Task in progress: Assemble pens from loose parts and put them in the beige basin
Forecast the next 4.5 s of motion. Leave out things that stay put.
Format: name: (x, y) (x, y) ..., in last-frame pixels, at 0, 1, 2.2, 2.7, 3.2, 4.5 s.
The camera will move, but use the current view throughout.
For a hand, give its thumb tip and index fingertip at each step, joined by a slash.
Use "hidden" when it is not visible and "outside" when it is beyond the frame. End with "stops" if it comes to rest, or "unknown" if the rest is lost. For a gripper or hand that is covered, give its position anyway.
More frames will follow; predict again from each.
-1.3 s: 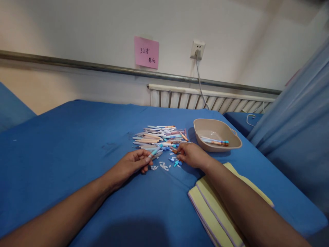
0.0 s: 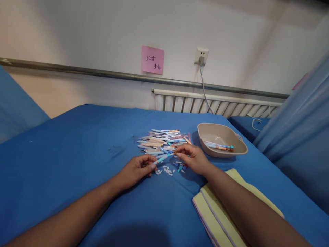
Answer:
light blue pen: (163, 158) (165, 165) (164, 162) (165, 163) (198, 126) (219, 130)
brown pen topper: (175, 154) (177, 160) (176, 154) (177, 155) (211, 118) hidden
left hand: (158, 166)/(158, 165) (161, 171)/(161, 175) (159, 167)/(159, 171) (161, 169)/(160, 172) (193, 134)/(190, 133) (211, 134)/(214, 131)
right hand: (177, 155)/(175, 154) (177, 152)/(176, 159) (183, 149)/(175, 149) (177, 153)/(175, 159) (177, 144)/(174, 154) (175, 148)/(170, 148)

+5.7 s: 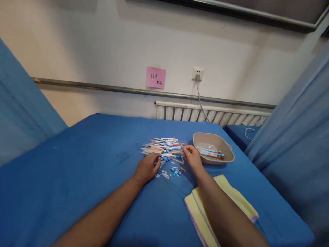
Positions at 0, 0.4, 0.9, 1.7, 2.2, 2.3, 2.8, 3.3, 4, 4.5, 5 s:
left hand: (160, 162)/(162, 158) (153, 155)/(154, 155) (159, 166)/(159, 166) (155, 161)/(153, 165) (142, 156)/(143, 156) (144, 158)/(145, 158) (150, 165)/(151, 165) (153, 164)/(157, 159) (152, 168)/(154, 166) (149, 169)/(150, 167) (152, 165)/(152, 165)
right hand: (184, 147)/(183, 151) (176, 157)/(175, 158) (174, 159)/(173, 161) (175, 158)/(175, 160) (174, 158)/(174, 161) (174, 159)/(174, 160) (173, 160)/(173, 162) (169, 165)/(164, 158) (171, 158)/(168, 156) (171, 158)/(171, 160) (172, 154)/(173, 158)

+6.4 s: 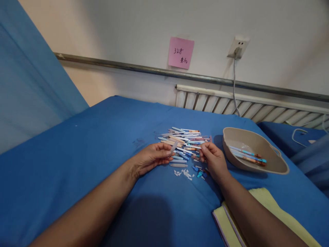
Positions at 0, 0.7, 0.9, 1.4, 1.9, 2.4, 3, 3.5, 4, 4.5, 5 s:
grey pen barrel: (172, 149) (172, 148) (172, 149) (177, 152) (177, 154) (182, 161) (178, 153) (179, 161) (179, 163) (167, 158) (168, 161)
white pen refill: (194, 146) (195, 146) (193, 148) (186, 153) (185, 155) (188, 159) (184, 145) (188, 156) (186, 159) (174, 146) (174, 147)
left hand: (172, 154)/(171, 150) (171, 150)/(170, 149) (171, 151)/(170, 149) (179, 156)/(177, 151) (180, 157)/(177, 154) (184, 165)/(185, 165) (180, 156)/(179, 157) (184, 162)/(184, 164) (182, 162)/(183, 166) (175, 149)/(177, 151) (176, 151)/(174, 153)
right hand: (202, 146)/(202, 152) (204, 145)/(204, 151) (202, 146)/(202, 151) (192, 151)/(191, 156) (191, 152)/(191, 159) (191, 153)/(190, 158) (206, 142)/(200, 143) (194, 151)/(194, 155) (194, 152)/(192, 161) (207, 141)/(200, 149) (207, 139)/(200, 147)

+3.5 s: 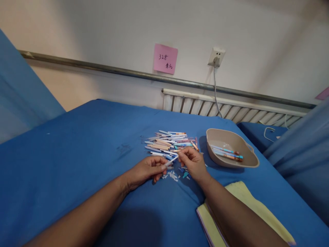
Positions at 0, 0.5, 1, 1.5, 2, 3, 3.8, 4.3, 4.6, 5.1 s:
grey pen barrel: (164, 166) (164, 168) (153, 164) (153, 166) (157, 163) (168, 162) (167, 162) (168, 161) (166, 160) (171, 170)
white pen refill: (173, 160) (171, 163) (159, 151) (160, 152) (164, 154) (173, 156) (172, 155) (172, 155) (170, 153) (179, 166)
small blue-and-white pen plunger: hidden hidden hidden hidden hidden hidden (180, 162) (180, 162) (181, 159) (190, 152)
left hand: (169, 166)/(170, 168) (167, 167)/(169, 170) (161, 154)/(162, 156) (161, 156)/(160, 158) (165, 157)/(162, 163) (175, 159)/(172, 162) (179, 163)/(177, 161) (179, 163)/(176, 162) (178, 161)/(175, 162) (179, 171)/(179, 173)
right hand: (178, 154)/(180, 158) (179, 155)/(178, 164) (190, 144)/(185, 152) (191, 143)/(185, 150) (210, 159)/(209, 164) (191, 166)/(189, 163) (180, 165)/(182, 162) (182, 164)/(183, 162) (184, 162)/(185, 161) (194, 157)/(193, 158)

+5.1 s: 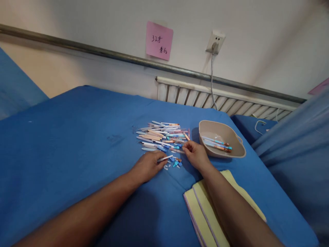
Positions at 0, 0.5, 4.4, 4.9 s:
grey pen barrel: (160, 161) (152, 153) (148, 150) (156, 146)
white pen refill: (168, 157) (157, 142) (151, 138) (160, 134)
small blue-and-white pen plunger: (181, 144) (177, 151) hidden hidden
left hand: (168, 162)/(168, 164) (155, 143)/(163, 144) (154, 144)/(155, 140) (161, 139)/(164, 136)

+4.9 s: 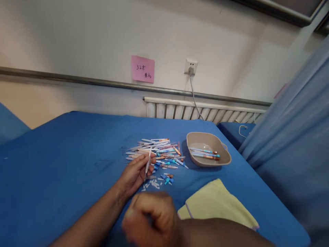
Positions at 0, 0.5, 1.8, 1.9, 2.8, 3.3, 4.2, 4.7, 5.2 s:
grey pen barrel: (147, 167) (143, 170) (145, 173) (146, 173) (147, 173) (147, 172) (152, 170) (151, 169) (151, 175)
white pen refill: (150, 154) (148, 156) (150, 157) (150, 158) (152, 158) (154, 159) (161, 164) (158, 163) (160, 170)
orange patterned pen tube: (170, 167) (170, 167) (170, 167) (170, 167) (170, 167) (169, 172) (166, 159) (167, 161) (167, 167)
left hand: (151, 159)/(154, 156) (149, 161)/(151, 159) (151, 163)/(151, 161) (151, 163)/(152, 161) (151, 164)/(152, 162) (153, 163)/(155, 164) (157, 169)/(156, 168) (156, 167)/(156, 173) (156, 175)/(157, 179)
right hand: (127, 221)/(125, 242) (182, 164)/(179, 161) (183, 165)/(180, 160) (183, 166)/(180, 162) (178, 166)/(177, 168) (177, 172)/(175, 171) (174, 162)/(173, 162) (176, 161)/(174, 161) (173, 166)/(170, 166)

